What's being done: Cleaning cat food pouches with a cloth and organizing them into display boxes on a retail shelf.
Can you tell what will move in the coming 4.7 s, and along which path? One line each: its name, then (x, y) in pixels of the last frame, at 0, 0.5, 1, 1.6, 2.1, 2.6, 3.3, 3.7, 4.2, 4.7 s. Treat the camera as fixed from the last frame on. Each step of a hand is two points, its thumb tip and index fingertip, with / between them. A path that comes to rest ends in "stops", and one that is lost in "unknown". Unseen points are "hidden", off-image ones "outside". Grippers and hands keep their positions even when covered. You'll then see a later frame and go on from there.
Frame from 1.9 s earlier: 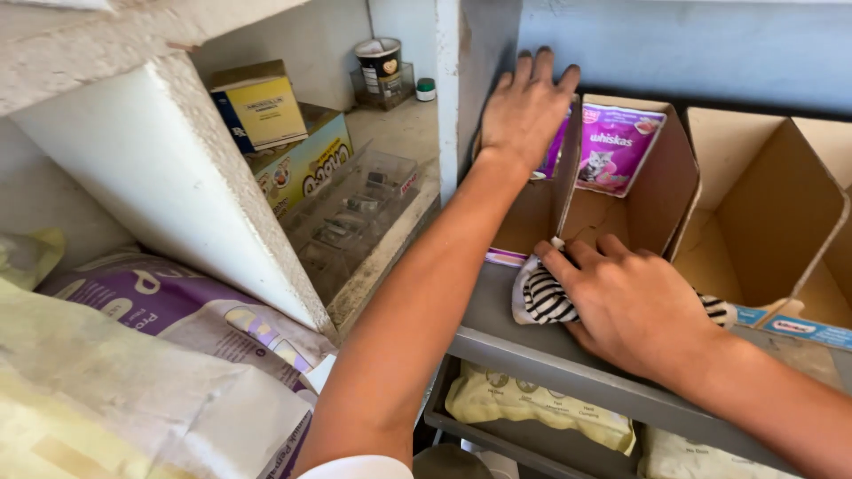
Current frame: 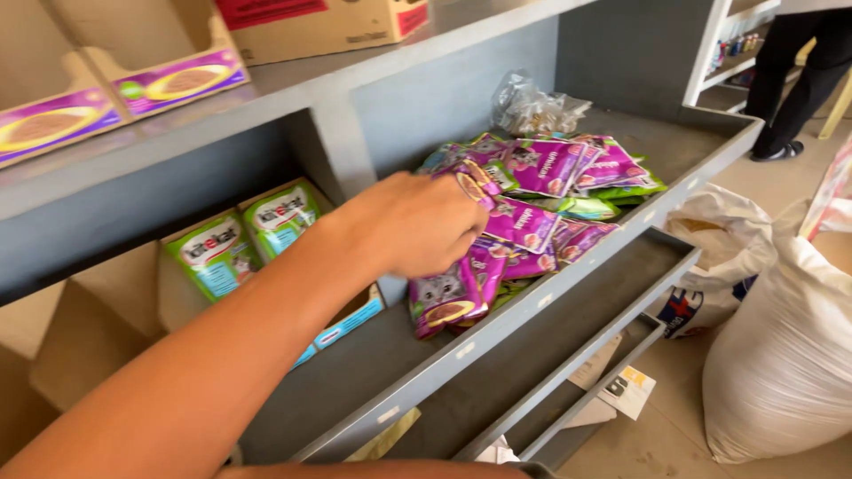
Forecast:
black-and-white striped cloth: hidden hidden hidden outside (73, 338) outside outside outside outside outside
purple Whiskas Junior cat food pouch: (546, 166) (507, 136) (508, 152) (274, 218) outside outside outside outside outside outside
left hand: (466, 238)/(457, 243) (489, 126)/(522, 91) (497, 137)/(524, 114) (249, 202)/(294, 192) outside outside outside outside outside outside

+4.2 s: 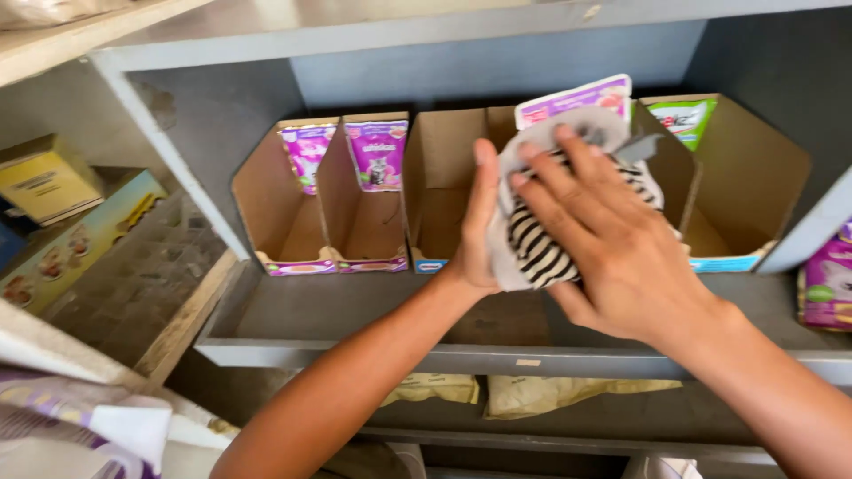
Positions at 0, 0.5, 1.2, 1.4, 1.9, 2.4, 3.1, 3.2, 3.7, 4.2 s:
black-and-white striped cloth: (562, 206) (583, 163) (583, 163) (578, 166) (559, 189) (580, 160) (568, 189) (588, 165) (575, 191) (579, 166)
left hand: (479, 152)/(576, 144) (493, 149)/(584, 125) (468, 144)/(576, 124) (470, 137)/(578, 117) (472, 141)/(564, 124) (481, 142)/(578, 127) (473, 138)/(568, 128) (465, 141)/(572, 123) (480, 141)/(576, 129) (489, 145)/(579, 127)
right hand: (554, 273)/(521, 178) (572, 216)/(575, 120) (568, 225)/(571, 121) (567, 226)/(557, 124) (557, 250)/(529, 151) (558, 224)/(563, 119) (558, 250)/(550, 148) (576, 224)/(580, 124) (568, 252)/(547, 151) (577, 230)/(559, 126)

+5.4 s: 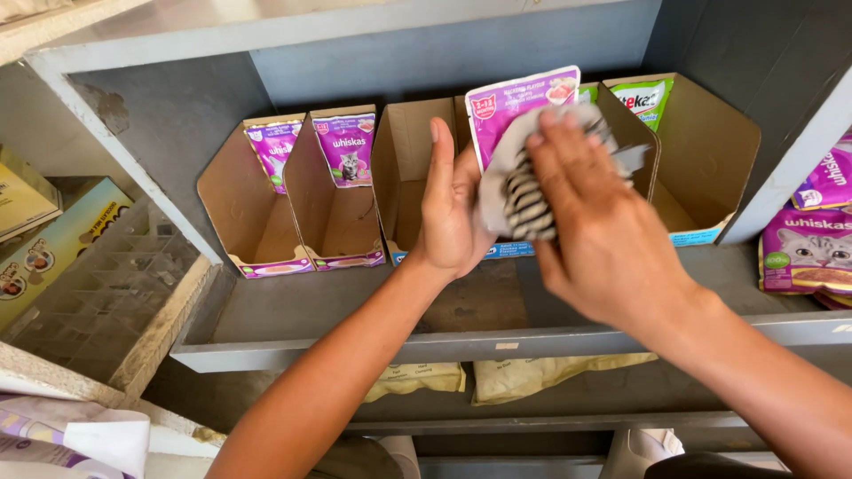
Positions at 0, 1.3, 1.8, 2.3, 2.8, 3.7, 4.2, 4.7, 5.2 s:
black-and-white striped cloth: (543, 176) (538, 181) (551, 143) (534, 190) (520, 224) (522, 225) (549, 174) (517, 211) (518, 222)
purple Whiskas Junior cat food pouch: (530, 152) (545, 160) (544, 165) (533, 153) (526, 148) (508, 146) (519, 146) (517, 153) (525, 158)
left hand: (431, 128)/(543, 115) (441, 129)/(549, 124) (447, 129)/(555, 122) (432, 133)/(531, 123) (458, 131)/(526, 121) (448, 123)/(547, 107) (468, 125)/(541, 112) (437, 122)/(554, 120) (444, 127)/(558, 147)
right hand: (545, 228)/(540, 134) (557, 239)/(503, 150) (554, 212)/(537, 102) (545, 240)/(503, 161) (531, 279)/(496, 183) (538, 278)/(492, 187) (560, 228)/(547, 125) (542, 252)/(485, 181) (524, 276)/(481, 187)

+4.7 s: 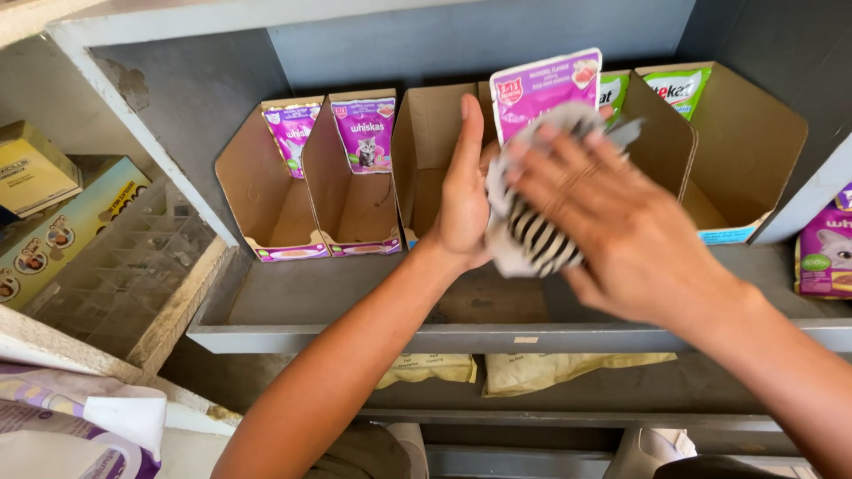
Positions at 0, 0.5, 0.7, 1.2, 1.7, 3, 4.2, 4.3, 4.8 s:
black-and-white striped cloth: (546, 200) (547, 211) (567, 183) (537, 222) (561, 195) (550, 218) (551, 220) (559, 208) (561, 218)
purple Whiskas Junior cat food pouch: (549, 138) (558, 144) (546, 124) (532, 121) (537, 122) (536, 130) (521, 123) stops
left hand: (466, 103)/(590, 104) (473, 109)/(594, 133) (489, 107)/(560, 90) (489, 106)/(581, 84) (496, 109)/(565, 94) (504, 114)/(579, 88) (476, 108)/(564, 76) (474, 111)/(560, 81) (475, 107)/(558, 89)
right hand: (570, 243)/(515, 167) (551, 267)/(511, 172) (569, 239)/(556, 134) (546, 286)/(518, 181) (572, 250)/(556, 142) (559, 268)/(550, 169) (569, 271)/(541, 174) (586, 248)/(555, 156) (553, 250)/(511, 188)

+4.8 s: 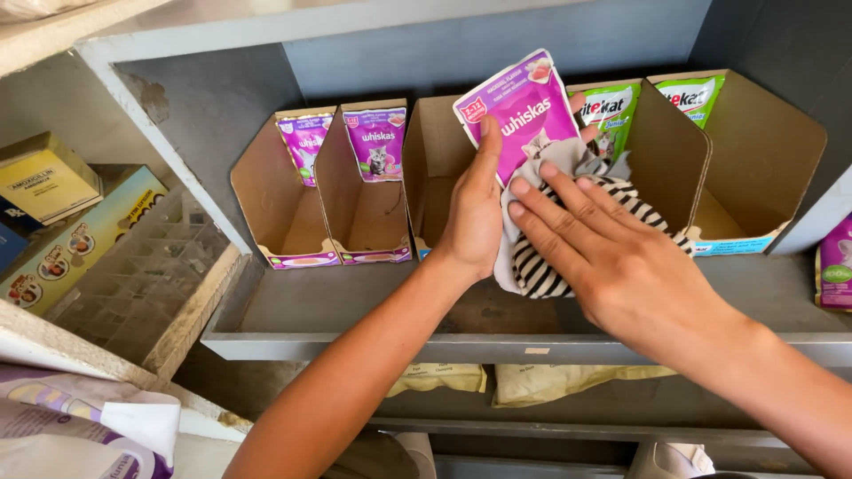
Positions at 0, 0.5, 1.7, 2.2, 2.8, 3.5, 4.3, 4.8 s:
black-and-white striped cloth: (570, 229) (583, 217) (577, 200) (576, 187) (550, 225) (566, 214) (536, 242) (547, 230)
purple Whiskas Junior cat food pouch: (524, 136) (539, 146) (528, 134) (501, 130) stops
left hand: (484, 120)/(567, 101) (511, 129)/(577, 124) (488, 122)/(561, 107) (447, 105)/(553, 78) (449, 113)/(529, 72) (457, 115)/(535, 67) (443, 117)/(518, 74) (445, 114)/(522, 69)
right hand: (562, 261)/(519, 199) (573, 248)/(529, 176) (611, 245)/(580, 136) (605, 241)/(560, 153) (572, 267)/(542, 181) (598, 261)/(578, 158) (572, 286)/(528, 200) (572, 272)/(532, 195)

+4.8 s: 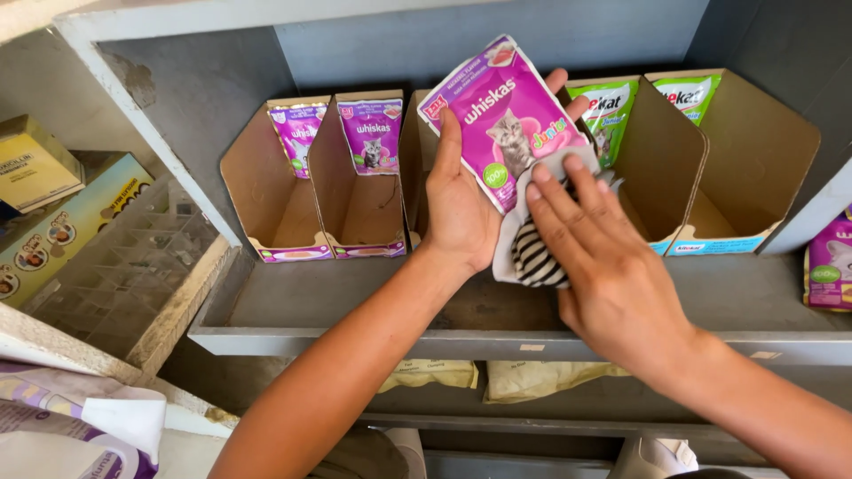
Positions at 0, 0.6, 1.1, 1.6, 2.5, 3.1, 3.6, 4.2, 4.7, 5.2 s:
black-and-white striped cloth: (546, 226) (555, 222) (585, 140) (580, 182) (597, 179) (559, 160) (570, 147) (567, 164) (555, 180) (567, 162)
purple Whiskas Junior cat food pouch: (503, 128) (569, 165) (562, 167) (543, 125) (548, 141) (566, 147) (556, 160) (550, 144) (572, 158) (570, 173)
left hand: (443, 106)/(522, 62) (463, 127)/(580, 155) (457, 122)/(593, 109) (497, 121)/(537, 65) (514, 130)/(558, 123) (471, 120)/(579, 84) (457, 126)/(569, 87) (487, 134)/(537, 107) (476, 132)/(567, 113) (475, 133)/(574, 121)
right hand: (570, 270)/(531, 190) (543, 261)/(497, 206) (568, 186)/(579, 74) (551, 196)/(547, 163) (570, 170)/(592, 136) (554, 225)/(555, 103) (570, 213)/(567, 100) (590, 228)/(544, 119) (557, 254)/(528, 136) (556, 227)/(558, 108)

